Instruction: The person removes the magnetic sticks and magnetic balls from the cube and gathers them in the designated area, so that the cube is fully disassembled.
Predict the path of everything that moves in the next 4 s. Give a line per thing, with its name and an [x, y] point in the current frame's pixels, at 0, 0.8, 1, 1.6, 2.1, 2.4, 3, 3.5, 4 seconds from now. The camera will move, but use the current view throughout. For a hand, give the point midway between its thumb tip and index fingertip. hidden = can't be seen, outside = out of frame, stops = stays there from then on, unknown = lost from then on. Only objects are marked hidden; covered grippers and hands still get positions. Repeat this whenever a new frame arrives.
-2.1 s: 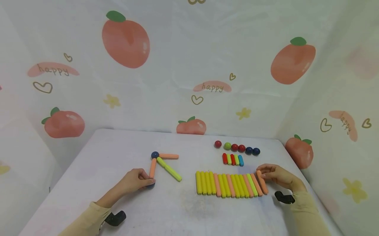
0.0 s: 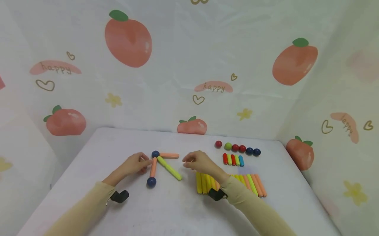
long lime-green magnetic stick: [174, 172] [172, 174] [175, 175] [190, 176] [194, 181] [194, 183] stops
left hand: [149, 164] [155, 155] stops
right hand: [182, 165] [165, 167] [168, 167] [184, 164] [190, 169] [191, 171] [189, 176] [185, 171] [162, 155]

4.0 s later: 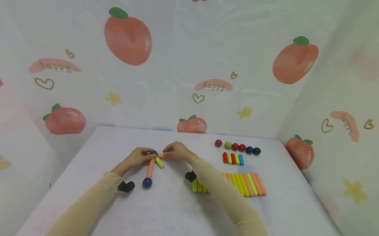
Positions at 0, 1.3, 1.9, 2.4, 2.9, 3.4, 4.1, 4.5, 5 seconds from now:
long orange magnetic stick: [166, 155] [188, 175] [189, 179] stops
short lime-green magnetic stick: [159, 162] [159, 162] [159, 162] [159, 162] [159, 161] [160, 163] [216, 155] [248, 157] [246, 159]
right hand: [161, 154] [183, 165] [185, 170] [185, 171] [158, 160] [155, 161] [211, 152] [246, 153] [245, 156]

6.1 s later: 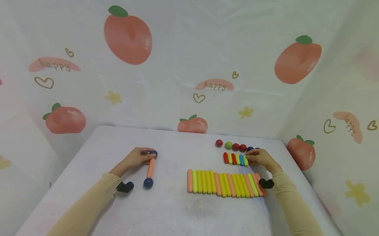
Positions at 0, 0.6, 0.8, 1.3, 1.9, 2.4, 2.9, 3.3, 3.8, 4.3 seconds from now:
dark blue magnetic ball: [153, 154] [155, 154] [159, 156] [167, 161] [166, 154] [204, 138] [269, 148] [266, 152] stops
dark blue magnetic ball: [148, 183] [152, 183] [151, 185] [154, 190] [158, 189] stops
long orange magnetic stick: [151, 168] [153, 168] [156, 170] [162, 173] stops
left hand: [152, 154] [153, 155] [154, 158] [158, 180] [161, 178] stops
right hand: [245, 157] [199, 162] [175, 163] [161, 160] [160, 155] [202, 137] [270, 146] [268, 151] stops

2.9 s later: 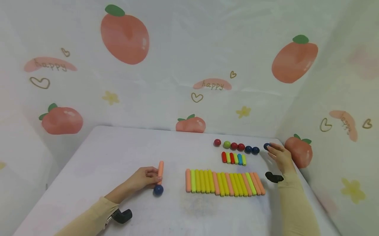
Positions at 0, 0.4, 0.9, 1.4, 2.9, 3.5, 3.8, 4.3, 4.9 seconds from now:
dark blue magnetic ball: [158, 190] [158, 190] [158, 190] [158, 190] [165, 187] [168, 192] [183, 184] [247, 143] [278, 152]
long orange magnetic stick: [160, 172] [161, 173] [160, 172] [161, 173] [165, 171] [167, 166] [170, 174] [184, 187] [183, 184]
left hand: [160, 178] [160, 178] [160, 178] [160, 179] [165, 178] [166, 172] [169, 170] [181, 181] [182, 179]
right hand: [267, 145] [265, 150] [264, 151] [266, 149] [161, 190] [165, 196] [180, 184] [244, 143] [278, 151]

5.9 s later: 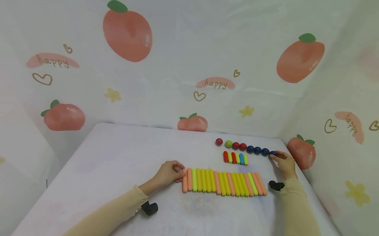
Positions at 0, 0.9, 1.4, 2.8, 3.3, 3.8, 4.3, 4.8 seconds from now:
dark blue magnetic ball: [274, 154] [272, 155] [272, 154] [248, 139] stops
left hand: [183, 174] [183, 173] [183, 173] [177, 172] [157, 159] [143, 161] [143, 161] [147, 164]
right hand: [273, 154] [273, 155] [274, 155] [250, 153] [249, 156] [254, 161] [248, 163] [235, 157]

